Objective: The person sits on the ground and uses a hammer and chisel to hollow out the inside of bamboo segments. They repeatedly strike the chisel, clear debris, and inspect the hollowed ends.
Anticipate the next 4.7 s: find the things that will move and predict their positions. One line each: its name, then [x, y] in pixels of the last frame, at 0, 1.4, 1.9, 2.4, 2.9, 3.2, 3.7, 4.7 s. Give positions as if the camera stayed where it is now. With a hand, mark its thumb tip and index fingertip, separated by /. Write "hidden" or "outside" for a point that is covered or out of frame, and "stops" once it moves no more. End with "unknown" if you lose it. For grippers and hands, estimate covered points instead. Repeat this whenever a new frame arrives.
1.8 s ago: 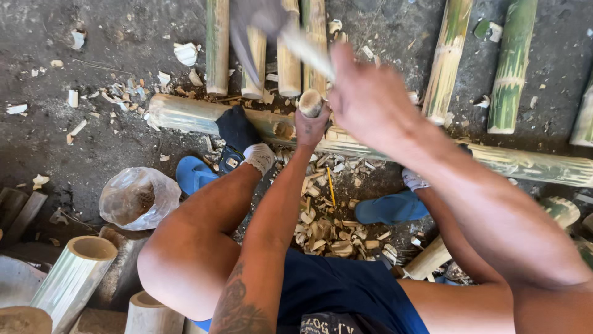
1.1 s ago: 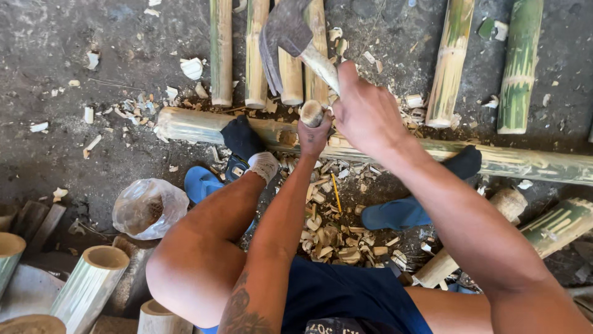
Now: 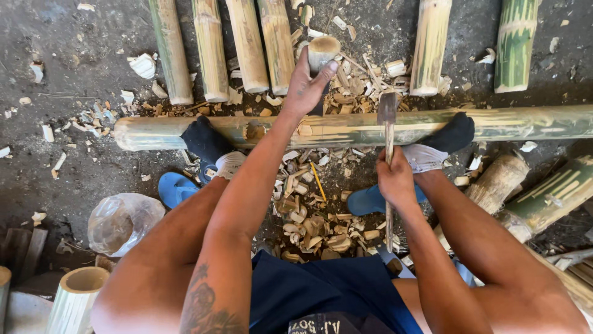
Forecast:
claw hammer with wooden handle: [389, 147] [504, 148] [468, 129] [447, 136] [419, 138] [521, 136] [403, 151] [455, 161]
chisel with wooden handle: [321, 70] [379, 111] [379, 109] [379, 108] [373, 113] [374, 110] [366, 118] [353, 102]
left hand: [338, 63]/[327, 46] [380, 126]/[390, 99] [376, 131]/[381, 110] [378, 127]/[384, 105] [371, 132]/[376, 110] [370, 132]/[375, 113] [367, 133]/[371, 103] [369, 117]/[373, 80]
right hand: [382, 161]/[383, 156] [488, 157]/[497, 146] [455, 142]/[457, 127] [440, 159]/[445, 153] [414, 159]/[417, 156] [447, 142]/[455, 133] [393, 164]/[395, 159] [435, 173]/[442, 169]

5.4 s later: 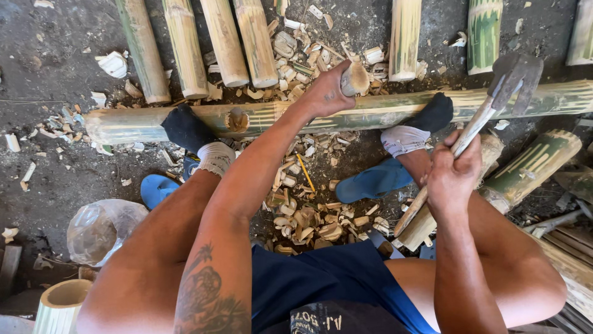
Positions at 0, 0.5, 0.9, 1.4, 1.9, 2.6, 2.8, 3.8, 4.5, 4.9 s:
claw hammer with wooden handle: [468, 135] [452, 132] [571, 131] outside [556, 132] [397, 138] [400, 135] [385, 132] [357, 127] [355, 129]
chisel with wooden handle: [346, 87] [349, 99] [352, 108] [352, 112] [352, 110] [344, 128] [343, 88] [273, 57] [234, 98] [240, 97]
left hand: [350, 104]/[347, 60] [353, 118]/[359, 74] [357, 128]/[364, 90] [351, 132]/[363, 96] [349, 130]/[360, 98] [348, 140]/[356, 114] [355, 102]/[353, 76] [278, 42]/[266, 26] [242, 86]/[234, 83] [249, 87]/[239, 81]
right hand: [441, 150]/[452, 141] [418, 143]/[427, 131] [484, 132]/[489, 124] [533, 139]/[526, 134] [508, 136]/[509, 130] [387, 152]/[391, 147] [390, 151]/[391, 147] [372, 147]/[374, 143] [346, 142]/[349, 137] [345, 145]/[347, 139]

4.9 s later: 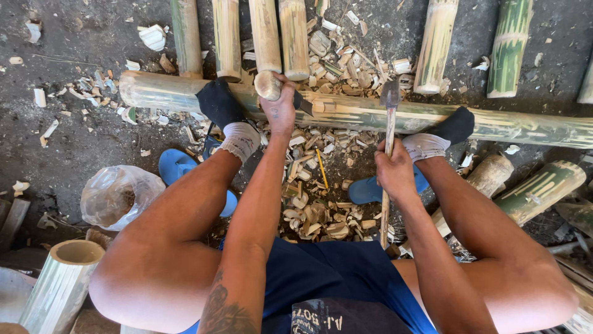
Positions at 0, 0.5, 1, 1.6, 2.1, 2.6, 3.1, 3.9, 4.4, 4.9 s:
claw hammer with wooden handle: [389, 139] [390, 132] [395, 110] [276, 80] [260, 69] [277, 65] [344, 97] [380, 130] [388, 121] [393, 91]
chisel with wooden handle: [280, 93] [288, 92] [292, 83] [290, 105] [289, 105] [287, 106] [309, 116] [338, 64] [331, 56] [333, 83]
left hand: [290, 85]/[283, 77] [307, 86]/[303, 77] [306, 80]/[304, 77] [307, 96]/[297, 91] [305, 97]/[296, 92] [303, 98]/[298, 92] [331, 116]/[324, 105] [336, 73]/[341, 51] [345, 56]/[345, 37] [348, 90]/[349, 70]
right hand: [377, 153]/[380, 148] [381, 147]/[383, 143] [387, 133]/[388, 124] [323, 108]/[317, 84] [316, 102]/[311, 85] [323, 103]/[324, 88] [364, 121]/[366, 103] [376, 146]/[377, 141] [382, 138]/[383, 134] [391, 110]/[397, 91]

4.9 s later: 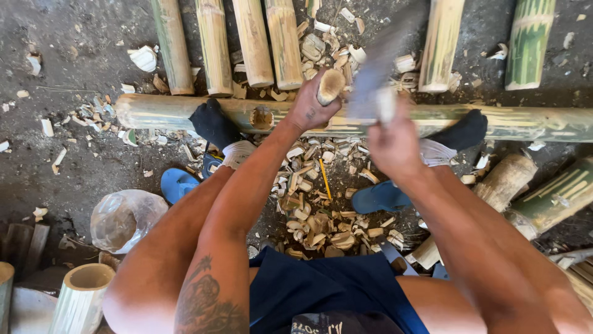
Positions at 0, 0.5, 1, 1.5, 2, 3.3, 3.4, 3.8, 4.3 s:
claw hammer with wooden handle: [385, 104] [375, 108] [375, 105] [384, 121] [398, 118] [414, 91] [348, 112] [384, 131] [398, 131]
chisel with wooden handle: [325, 95] [318, 91] [321, 91] [343, 94] [325, 81] [321, 94] [319, 103] [339, 109] [324, 94]
left hand: [341, 100]/[341, 80] [333, 100]/[331, 81] [329, 103]/[331, 89] [364, 110]/[360, 84] [340, 88]/[336, 63] [332, 101]/[331, 84] [332, 107]/[329, 89] [359, 128]/[359, 101] [339, 101]/[332, 74]
right hand: [384, 123]/[388, 104] [370, 126]/[377, 106] [375, 121]/[383, 109] [380, 136]/[382, 131] [391, 139]/[390, 136] [380, 116]/[390, 94] [355, 131]/[367, 111] [379, 149]/[382, 141] [390, 147]/[394, 141]

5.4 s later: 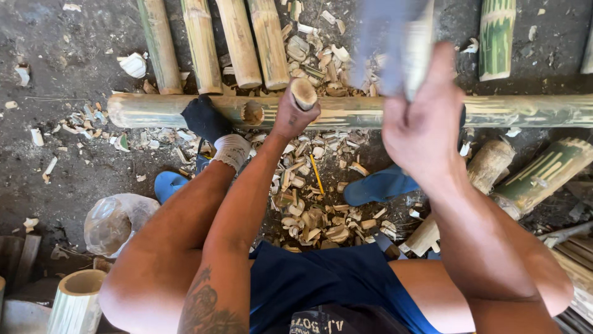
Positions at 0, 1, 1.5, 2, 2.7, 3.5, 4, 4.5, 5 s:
claw hammer with wooden handle: [417, 51] [358, 105] [316, 103] [316, 110] [342, 110] [381, 82] [344, 46] [343, 57] [346, 89]
chisel with wooden handle: [302, 100] [287, 82] [291, 103] [293, 112] [292, 106] [304, 53] [318, 60] [311, 68] [316, 91]
left hand: [319, 103]/[309, 86] [311, 80]/[294, 68] [309, 96]/[298, 87] [316, 106]/[294, 88] [311, 109]/[296, 90] [317, 50]/[304, 33] [332, 60]/[322, 47] [327, 71]/[316, 56] [327, 87]/[309, 66]
right hand: [368, 106]/[374, 87] [361, 128]/[362, 118] [339, 118]/[340, 104] [339, 123]/[337, 111] [348, 134]/[352, 119] [382, 103]/[380, 97] [366, 67]/[371, 48] [357, 79]/[365, 57] [356, 112]/[362, 98]

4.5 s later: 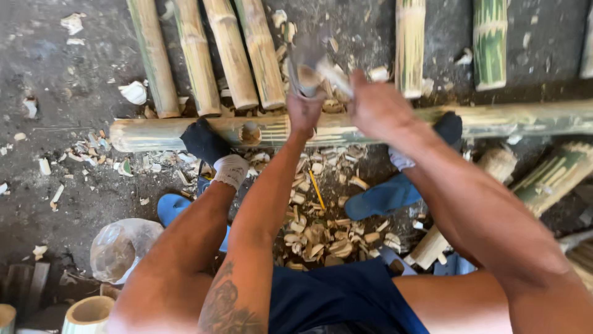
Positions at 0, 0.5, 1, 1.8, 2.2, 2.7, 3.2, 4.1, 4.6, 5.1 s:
claw hammer with wooden handle: [337, 79] [343, 108] [372, 113] [414, 67] [338, 127] [371, 130] [369, 118] [388, 100] [365, 131] [375, 132]
chisel with wooden handle: [308, 87] [314, 109] [300, 97] [314, 117] [295, 113] [303, 106] [311, 114] [323, 125] [313, 111] [314, 109]
left hand: [324, 90]/[312, 76] [324, 105]/[306, 86] [314, 91]/[303, 76] [327, 115]/[316, 98] [314, 115]/[302, 100] [320, 100]/[313, 88] [334, 115]/[319, 90] [340, 133]/[331, 108] [328, 109]/[315, 93] [332, 113]/[334, 95]
right hand: [353, 100]/[359, 78] [354, 129]/[359, 115] [378, 134]/[379, 125] [397, 109]/[402, 82] [355, 153]/[359, 137] [376, 152]/[379, 142] [377, 143]/[378, 134] [387, 132]/[393, 113] [368, 152]/[375, 140] [377, 154]/[378, 146]

